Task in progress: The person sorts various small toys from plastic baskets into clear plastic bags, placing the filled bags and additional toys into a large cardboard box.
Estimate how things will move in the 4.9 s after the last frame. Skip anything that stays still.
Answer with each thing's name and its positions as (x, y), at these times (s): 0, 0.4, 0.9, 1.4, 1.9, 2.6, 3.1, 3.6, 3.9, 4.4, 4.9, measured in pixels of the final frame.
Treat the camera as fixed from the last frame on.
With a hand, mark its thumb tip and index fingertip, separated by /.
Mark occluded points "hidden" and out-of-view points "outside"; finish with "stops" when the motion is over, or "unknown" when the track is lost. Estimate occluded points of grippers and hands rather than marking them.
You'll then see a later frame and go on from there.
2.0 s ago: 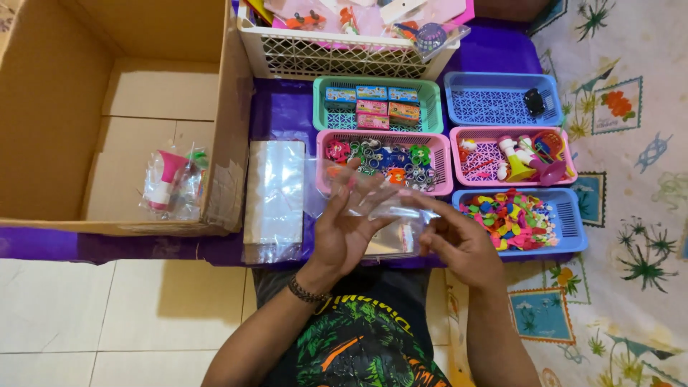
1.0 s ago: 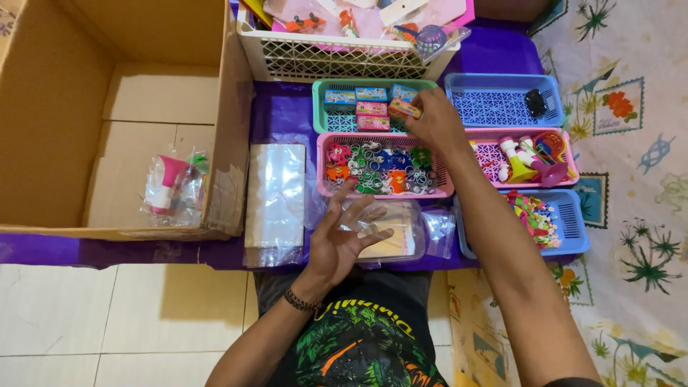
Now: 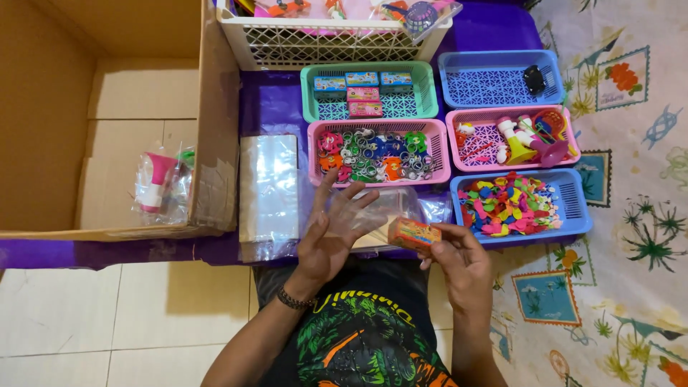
clear plastic bag: (360, 215) (363, 219) (370, 224) (368, 225) (364, 220) (374, 216) (399, 208) (394, 200) (393, 211) (396, 231) (395, 229)
small orange toy box: (416, 234) (400, 227) (385, 228) (359, 218) (339, 212) (344, 207) (379, 200) (369, 205) (376, 214) (387, 233) (395, 237)
left hand: (323, 215)/(335, 168) (345, 222)/(353, 176) (347, 224)/(358, 181) (363, 233)/(371, 190) (353, 228)/(361, 185) (338, 209)/(359, 181) (312, 226)/(352, 172) (349, 212)/(348, 185) (353, 224)/(358, 189) (373, 224)/(373, 197) (370, 222)/(372, 184)
right hand: (437, 247)/(438, 227) (415, 242)/(429, 230) (398, 245)/(407, 240) (408, 261)/(383, 224) (406, 252)/(396, 222) (409, 238)/(409, 235) (452, 220)/(449, 219) (441, 243)/(447, 190) (432, 222)/(432, 217) (441, 212)/(445, 213) (447, 209)/(450, 210)

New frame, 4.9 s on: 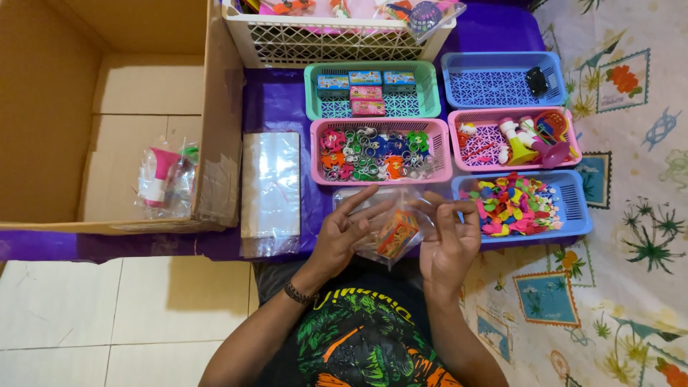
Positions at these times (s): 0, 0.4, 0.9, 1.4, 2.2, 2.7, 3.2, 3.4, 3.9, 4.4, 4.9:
clear plastic bag: (396, 227) (392, 213) (380, 203) (384, 205) (383, 207) (383, 215) (381, 235) (386, 238) (383, 225) (370, 215) (297, 142)
small orange toy box: (396, 234) (388, 232) (380, 221) (384, 223) (383, 228) (385, 236) (389, 241) (394, 242) (385, 229) (371, 222) (302, 152)
left hand: (371, 220)/(373, 182) (382, 214)/(381, 196) (358, 198)/(365, 183) (359, 202)/(369, 187) (363, 204)/(368, 198) (364, 206)/(365, 196) (359, 209)/(364, 202) (349, 196)/(371, 179) (382, 224)/(358, 177) (369, 219)/(346, 178) (279, 197)/(301, 199)
right hand: (447, 207)/(450, 209) (418, 204)/(424, 192) (402, 216)/(417, 195) (408, 211)/(410, 203) (412, 204)/(410, 196) (407, 205)/(407, 196) (414, 209)/(405, 223) (421, 209)/(407, 222) (410, 216)/(414, 183) (370, 215)/(376, 202) (290, 144)/(294, 134)

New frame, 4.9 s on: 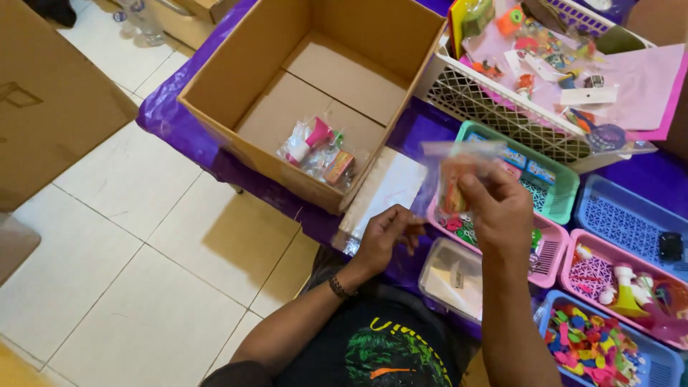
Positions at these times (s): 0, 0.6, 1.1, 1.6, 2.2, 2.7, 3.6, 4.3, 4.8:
clear plastic bag: (462, 177) (308, 147) (292, 156) (311, 154) stops
small orange toy box: (456, 187) hidden hidden (323, 151) stops
left hand: (407, 213)/(420, 223) (395, 209)/(399, 217) (395, 212)/(400, 215) (396, 217)/(402, 219) (439, 249)/(437, 239) (476, 258)/(480, 258) (485, 266)/(490, 267) (481, 289)/(500, 273) (476, 289)/(498, 271)
right hand: (459, 177)/(465, 170) (317, 162)/(309, 157) (304, 153)/(290, 134) (339, 149)/(338, 141) (530, 309)/(534, 301) (517, 299)/(513, 289) (509, 292)/(517, 295) (506, 294)/(513, 293) (509, 295)/(511, 291)

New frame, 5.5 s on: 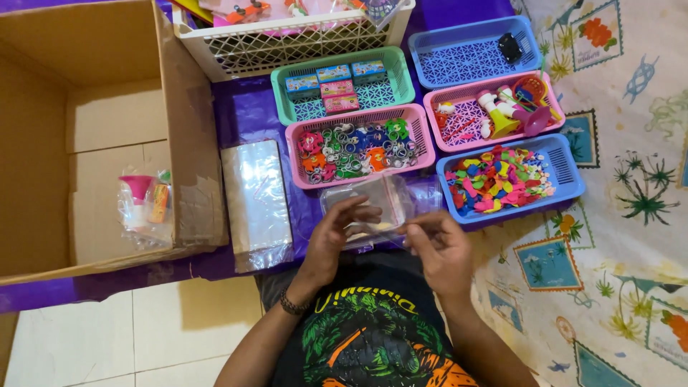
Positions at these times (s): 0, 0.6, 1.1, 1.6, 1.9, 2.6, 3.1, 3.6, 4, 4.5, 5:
clear plastic bag: (376, 226) (375, 224) (377, 223) (377, 225) (376, 226) (374, 237) (370, 231) (372, 236) (373, 235) (372, 243) (372, 236)
left hand: (329, 234)/(364, 196) (366, 222)/(364, 225) (369, 223)/(365, 218) (366, 223)/(364, 215) (369, 225)/(367, 218) (370, 236)/(373, 225) (349, 210)/(369, 200) (349, 214)/(373, 205) (359, 220)/(380, 207) stops
right hand: (411, 227)/(411, 224) (402, 218)/(399, 212) (393, 229)/(398, 213) (390, 230)/(395, 218) (387, 232)/(395, 210) (383, 258)/(378, 233) (396, 265)/(381, 226) (397, 251)/(382, 224) (396, 263)/(386, 218) (391, 263)/(376, 234) (392, 266)/(380, 231)

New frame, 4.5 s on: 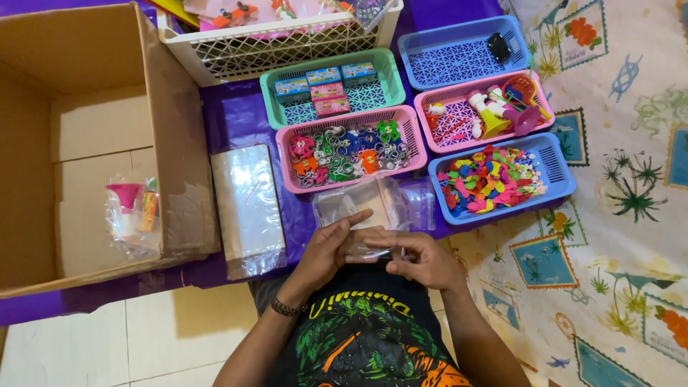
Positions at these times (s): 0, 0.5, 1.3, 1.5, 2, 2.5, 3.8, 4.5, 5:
clear plastic bag: (365, 245) (365, 238) (367, 230) (367, 228) (366, 227) (366, 225) (397, 225) stops
small yellow toy with green rim: hidden hidden hidden hidden hidden hidden hidden (480, 212) (448, 217)
left hand: (348, 221)/(369, 209) (349, 223)/(370, 211) (343, 220)/(366, 212) (343, 218)/(366, 210) (343, 219)/(364, 210) (345, 217)/(366, 208) (379, 215)/(398, 211) (371, 211)/(395, 208) (372, 210)/(394, 208)
right hand: (384, 265)/(369, 236) (386, 269)/(373, 233) (446, 199)/(442, 185) (454, 189)/(449, 182) (450, 189)/(447, 179) (453, 189)/(453, 178) (469, 199)/(464, 193) (500, 211)/(480, 197) (465, 221)/(467, 205)

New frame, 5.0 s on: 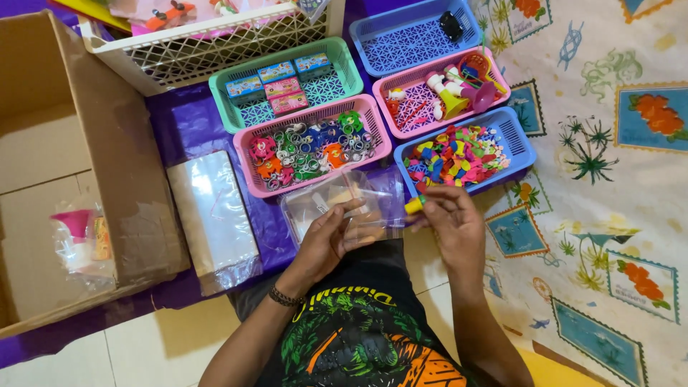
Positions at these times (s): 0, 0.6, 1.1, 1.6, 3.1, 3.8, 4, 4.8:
small yellow toy with green rim: (415, 204) (381, 218) (354, 222) (354, 222) (355, 221) (353, 220) (353, 223) (355, 226)
small green toy with yellow rim: hidden hidden hidden hidden hidden (427, 160) (442, 169) (385, 210)
right hand: (431, 207)/(432, 191) (387, 216)/(393, 212) (429, 165)/(428, 158) (420, 171)/(427, 159) (454, 165)/(446, 160) (433, 172)/(431, 159) (445, 181)/(450, 160) (407, 209)/(386, 211)

